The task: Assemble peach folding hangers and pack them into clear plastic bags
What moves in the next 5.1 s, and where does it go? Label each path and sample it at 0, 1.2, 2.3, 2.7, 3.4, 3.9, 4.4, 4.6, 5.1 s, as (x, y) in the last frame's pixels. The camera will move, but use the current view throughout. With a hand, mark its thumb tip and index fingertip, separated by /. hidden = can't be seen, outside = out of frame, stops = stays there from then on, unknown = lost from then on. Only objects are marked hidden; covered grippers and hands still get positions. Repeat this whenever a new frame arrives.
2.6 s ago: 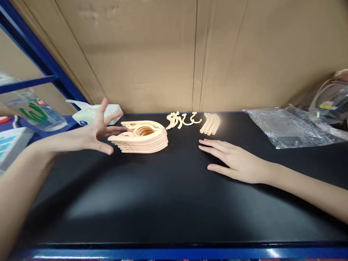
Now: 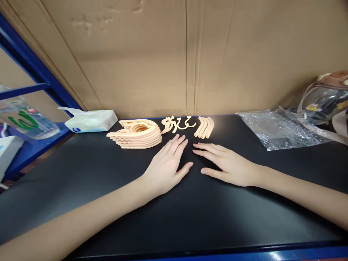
curved peach hanger arm: (211, 128) (212, 128) (204, 143) (193, 160) (191, 161) stops
curved peach hanger arm: (208, 128) (215, 127) (204, 138) (193, 155) (191, 157) stops
left hand: (191, 165)/(188, 143) (188, 164)/(184, 145) (190, 165)/(182, 132) (185, 162)/(188, 156) (179, 162)/(181, 160) (178, 164)/(182, 161) (186, 162)/(186, 153) (186, 164)/(185, 153) (181, 164)/(184, 159)
right hand: (203, 172)/(193, 152) (212, 137)/(210, 131) (215, 146)/(214, 146) (205, 159)/(207, 163) (206, 161)/(203, 162) (205, 162)/(202, 163) (205, 163)/(202, 163) (205, 165)/(201, 161) (195, 133)/(195, 133)

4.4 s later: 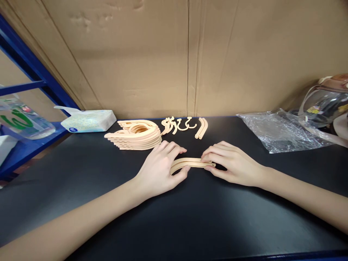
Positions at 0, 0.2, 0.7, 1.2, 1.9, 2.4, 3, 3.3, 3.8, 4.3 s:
curved peach hanger arm: (192, 164) (192, 164) (192, 165) (193, 167) (194, 168) (193, 170) stops
curved peach hanger arm: (192, 159) (192, 160) (192, 161) (192, 163) (192, 163) (192, 164) stops
peach hanger hook: (178, 126) (178, 126) (178, 126) (178, 126) (189, 134) (195, 151) stops
left hand: (188, 165)/(187, 155) (188, 167)/(187, 155) (182, 167)/(185, 161) (182, 168)/(185, 166) (182, 168)/(185, 167) (182, 171)/(184, 169) stops
right hand: (207, 166)/(204, 166) (207, 168)/(203, 164) (197, 135)/(196, 134) (183, 127)/(185, 130) (197, 137)/(198, 140) (202, 153)/(204, 158) (199, 137)/(194, 134) (205, 133)/(206, 133) (204, 135)/(201, 125) (210, 132)/(205, 133)

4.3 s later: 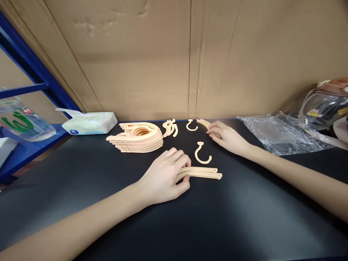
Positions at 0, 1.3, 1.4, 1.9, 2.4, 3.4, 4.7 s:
pair of small peach hanger connectors: (173, 129) hidden hidden (176, 125) (181, 125) (184, 140) (185, 142)
left hand: (185, 176)/(187, 172) (184, 139)/(180, 135) (180, 138)/(177, 131) (176, 136)/(176, 133) (179, 133)/(179, 137) (170, 151)/(176, 149) (174, 152)/(179, 148)
right hand: (212, 135)/(207, 136) (210, 134)/(208, 137) (210, 134)/(208, 137) (210, 134)/(208, 136) (210, 134)/(208, 137) (202, 150)/(198, 147) (202, 146)/(197, 139)

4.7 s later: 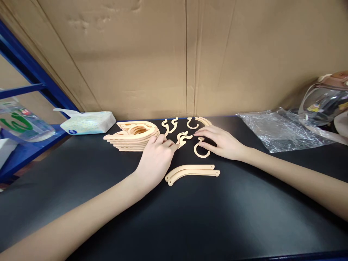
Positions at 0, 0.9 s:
pair of small peach hanger connectors: (182, 140) (181, 149)
left hand: (171, 150)/(177, 146) (170, 154)/(167, 160)
right hand: (200, 144)/(194, 137) (198, 162)/(188, 150)

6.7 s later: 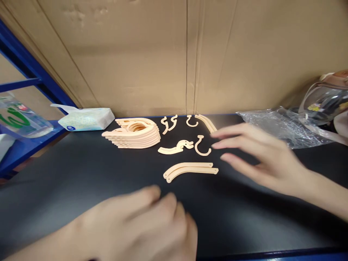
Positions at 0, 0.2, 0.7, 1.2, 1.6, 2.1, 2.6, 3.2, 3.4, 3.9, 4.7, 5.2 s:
curved peach hanger arm: (191, 170) (191, 170) (191, 169) (200, 162) (200, 162) (201, 161) (201, 161) (201, 161) (201, 161) (201, 166) (165, 184) (157, 155)
curved peach hanger arm: (188, 165) (188, 165) (188, 164) (198, 158) stops
peach hanger hook: (199, 147) (199, 147) (199, 147) (199, 147) (199, 147) (199, 147) (202, 145) (205, 132) (205, 134) (204, 138) stops
left hand: (183, 214)/(183, 206) (187, 173)/(180, 167) (178, 179)/(181, 169) (187, 164)/(192, 161) (185, 168)/(195, 158) (186, 171)/(195, 159) (186, 169)/(183, 167) (187, 171)/(185, 166) (187, 171)/(185, 165) (187, 171)/(185, 169) (182, 154)/(182, 163) (177, 155)/(178, 159)
right hand: (221, 162)/(209, 154) (207, 170)/(196, 158) (207, 172)/(198, 164) (211, 165)/(207, 161) (213, 164)/(209, 161) (212, 144)/(207, 142) (206, 136)/(208, 140) (200, 142)/(201, 145) (201, 145)/(202, 142) (202, 143)/(203, 143) (203, 145)/(204, 145) (202, 146)/(205, 144)

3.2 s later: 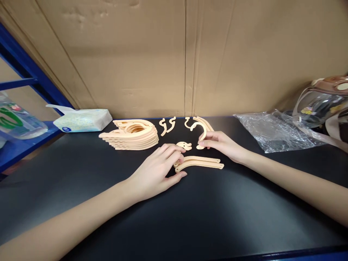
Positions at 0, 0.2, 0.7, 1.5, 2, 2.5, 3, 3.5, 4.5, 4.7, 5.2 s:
curved peach hanger arm: (199, 163) (199, 163) (199, 167) (163, 186) (155, 156) (157, 157) (162, 156) (165, 153) (173, 155) stops
peach hanger hook: (203, 133) (202, 135) (202, 140) (202, 139) (203, 140) (202, 141) (200, 142) (199, 141) stops
left hand: (185, 173)/(183, 167) (185, 173)/(183, 167) (185, 173)/(183, 171) (180, 155)/(180, 165) (175, 157)/(176, 161) (175, 159)/(177, 160) (178, 162)/(179, 165) (184, 157)/(180, 163) (189, 161)/(191, 157) stops
right hand: (198, 144)/(199, 146) (199, 146)/(200, 144) (200, 145)/(201, 145) (201, 147)/(202, 147) (200, 148)/(203, 146) (199, 148)/(199, 139) (198, 152)/(198, 143) (196, 147)/(199, 143) (199, 146)/(195, 138) (199, 145)/(195, 137) (197, 147)/(195, 141)

